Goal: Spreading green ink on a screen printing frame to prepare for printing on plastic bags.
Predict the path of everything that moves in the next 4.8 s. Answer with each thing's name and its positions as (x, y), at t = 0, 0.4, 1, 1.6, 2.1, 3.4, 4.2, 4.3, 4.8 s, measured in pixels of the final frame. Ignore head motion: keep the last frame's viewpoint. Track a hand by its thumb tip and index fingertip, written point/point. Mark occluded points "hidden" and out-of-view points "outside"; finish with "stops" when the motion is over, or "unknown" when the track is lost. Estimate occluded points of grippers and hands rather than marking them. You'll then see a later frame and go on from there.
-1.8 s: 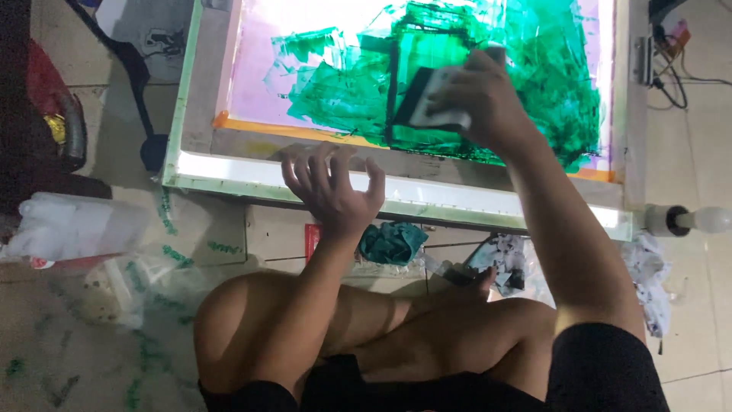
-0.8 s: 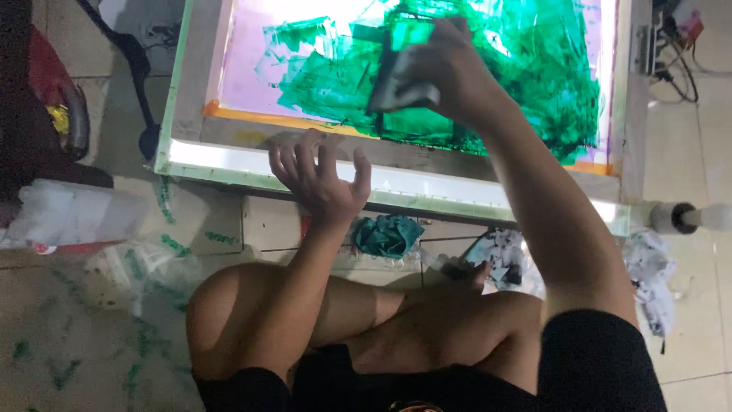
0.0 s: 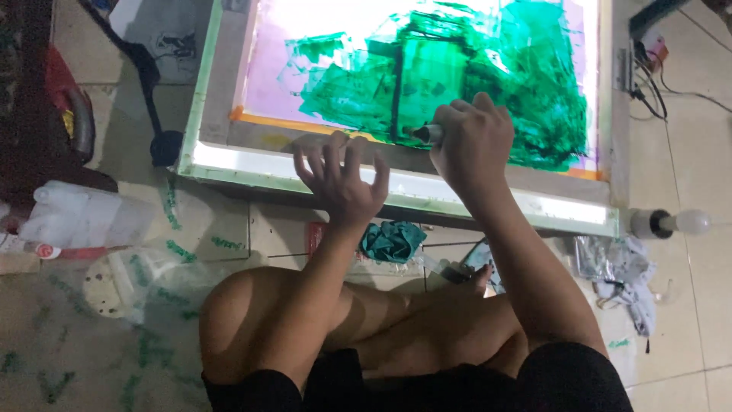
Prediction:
small squeegee with pale handle and dark blade: (440, 134) (443, 25) (453, 28) (432, 58) (448, 110) (453, 44) (432, 90) (429, 115) (444, 24)
left hand: (377, 153)/(362, 143) (374, 152)/(360, 141) (371, 155)/(360, 145) (373, 153)/(362, 142) (372, 167)/(362, 151) (375, 161)/(366, 150) stops
right hand: (440, 133)/(441, 133) (452, 27)/(455, 27) (466, 36)/(451, 28) (435, 57)/(439, 57) (429, 119)/(447, 113) (453, 47)/(453, 39) (422, 81)/(438, 89) (424, 106)/(436, 111) (445, 28)/(446, 18)

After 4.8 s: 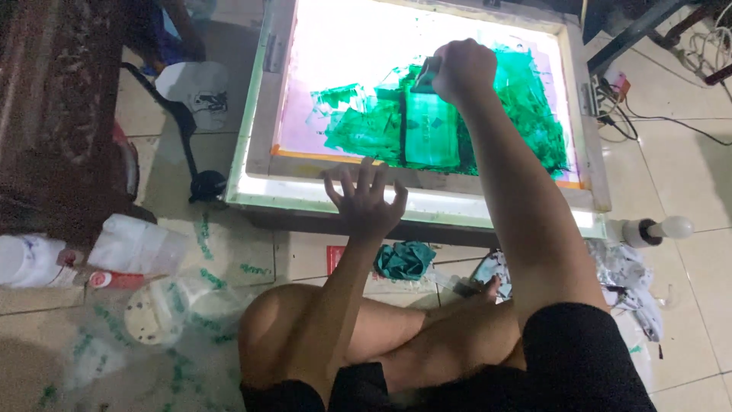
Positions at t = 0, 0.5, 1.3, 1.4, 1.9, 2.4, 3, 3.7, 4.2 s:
small squeegee with pale handle and dark blade: (436, 73) (433, 108) (431, 70) (428, 75) (429, 140) (430, 71) (425, 129) (430, 164) (425, 99)
right hand: (437, 77)/(436, 69) (430, 107)/(435, 107) (431, 64)/(438, 65) (429, 69)/(438, 68) (421, 143)/(437, 137) (434, 61)/(439, 57) (425, 122)/(433, 127) (431, 167)/(429, 163) (428, 100)/(429, 103)

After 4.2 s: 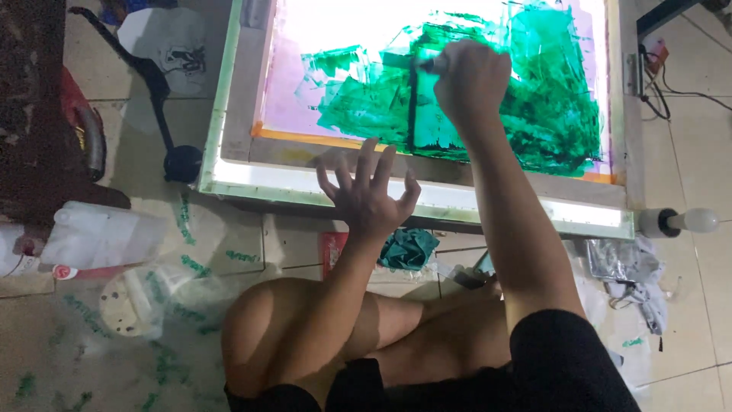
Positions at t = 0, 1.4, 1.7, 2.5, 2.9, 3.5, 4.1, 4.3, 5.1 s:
small squeegee with pale handle and dark blade: (443, 65) (446, 139) (443, 151) (447, 93) (453, 15) (457, 143) (453, 144) (452, 110) (462, 106)
left hand: (408, 171)/(392, 149) (412, 177)/(387, 161) (409, 176)/(390, 151) (403, 170)/(389, 149) (405, 171)/(388, 149) (403, 173)/(386, 148) (435, 149)/(443, 144) (424, 125)/(438, 122) (441, 114)/(455, 109)
right hand: (446, 67)/(448, 71) (449, 146)/(446, 141) (450, 148)/(446, 151) (452, 93)/(453, 103) (463, 22)/(463, 15) (460, 164)/(451, 141) (450, 141)/(456, 148) (450, 112)/(457, 128) (461, 111)/(465, 122)

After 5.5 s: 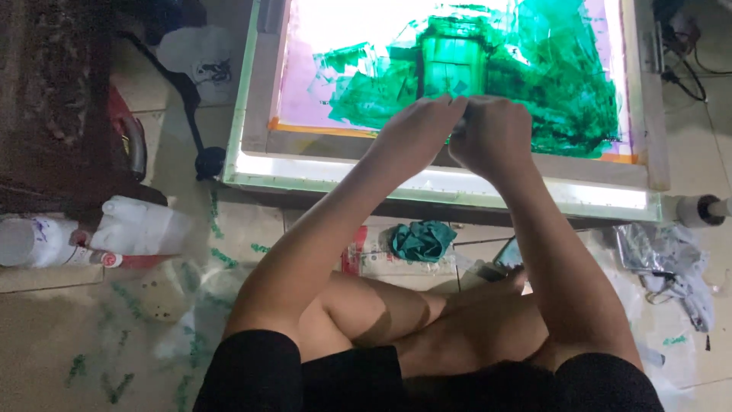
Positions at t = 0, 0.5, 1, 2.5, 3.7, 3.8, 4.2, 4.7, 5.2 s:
small squeegee with pale handle and dark blade: (460, 122) (465, 32) (446, 132) (445, 72) (460, 137) (456, 141) (453, 53) (453, 122) (464, 75)
left hand: (438, 124)/(458, 112) (455, 31)/(462, 25) (412, 129)/(450, 116) (433, 106)/(457, 100) (437, 150)/(467, 125) (424, 156)/(459, 126) (429, 60)/(461, 42) (422, 138)/(448, 124) (431, 82)/(463, 70)
right hand: (455, 122)/(468, 130) (470, 34)/(472, 44) (442, 143)/(458, 137) unknown

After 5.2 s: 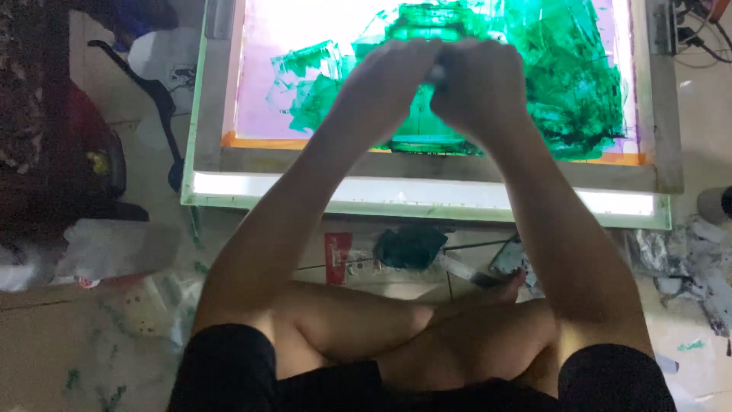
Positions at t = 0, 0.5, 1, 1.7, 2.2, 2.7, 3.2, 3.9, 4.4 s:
small squeegee with pale handle and dark blade: (437, 70) (429, 63) (421, 107) (421, 17) (444, 132) (441, 33) (429, 98) (436, 18) (432, 139)
left hand: (398, 81)/(434, 66) (394, 75)/(424, 54) (384, 116)/(410, 109) (394, 29)/outside (416, 140)/(442, 114) (405, 56)/(433, 31) (399, 114)/(432, 86) (403, 33)/(431, 6) (402, 149)/(430, 131)
right hand: (448, 82)/(438, 74) (439, 74)/(434, 70) (438, 118)/(435, 114) (432, 36)/(420, 23) (444, 139)/(450, 130) (450, 46)/(450, 37) (436, 115)/(442, 106) (449, 36)/(435, 21) (449, 147)/(441, 142)

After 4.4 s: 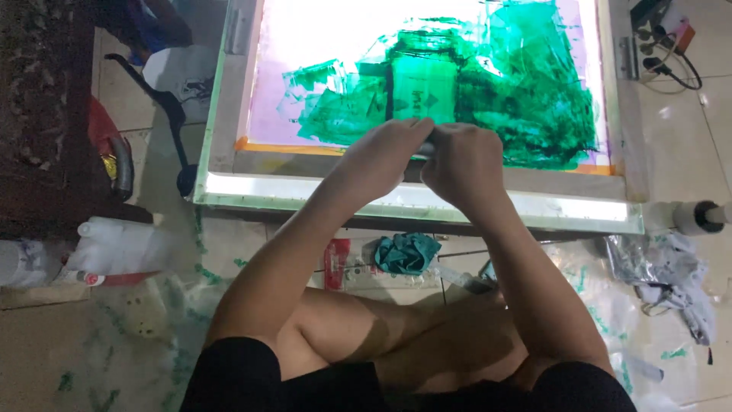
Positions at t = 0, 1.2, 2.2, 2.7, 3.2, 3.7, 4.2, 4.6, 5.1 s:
small squeegee with pale handle and dark blade: (427, 148) (435, 106) (438, 50) (446, 82) (471, 89) (432, 68) (451, 151) (430, 153) (427, 78)
left hand: (399, 156)/(425, 140) (379, 187)/(373, 168) (379, 189)/(375, 165) (377, 189)/(375, 166) (371, 192)/(371, 170) (372, 189)/(370, 167) (368, 193)/(365, 180) (396, 189)/(381, 155) (407, 83)/(413, 86)
right hand: (441, 155)/(434, 150) (457, 122)/(446, 112) (460, 62)/(451, 55) (462, 92)/(450, 88) (489, 94)/(475, 88) (455, 67)/(445, 63) (476, 166)/(452, 150) (451, 169)/(432, 152) (445, 92)/(438, 86)

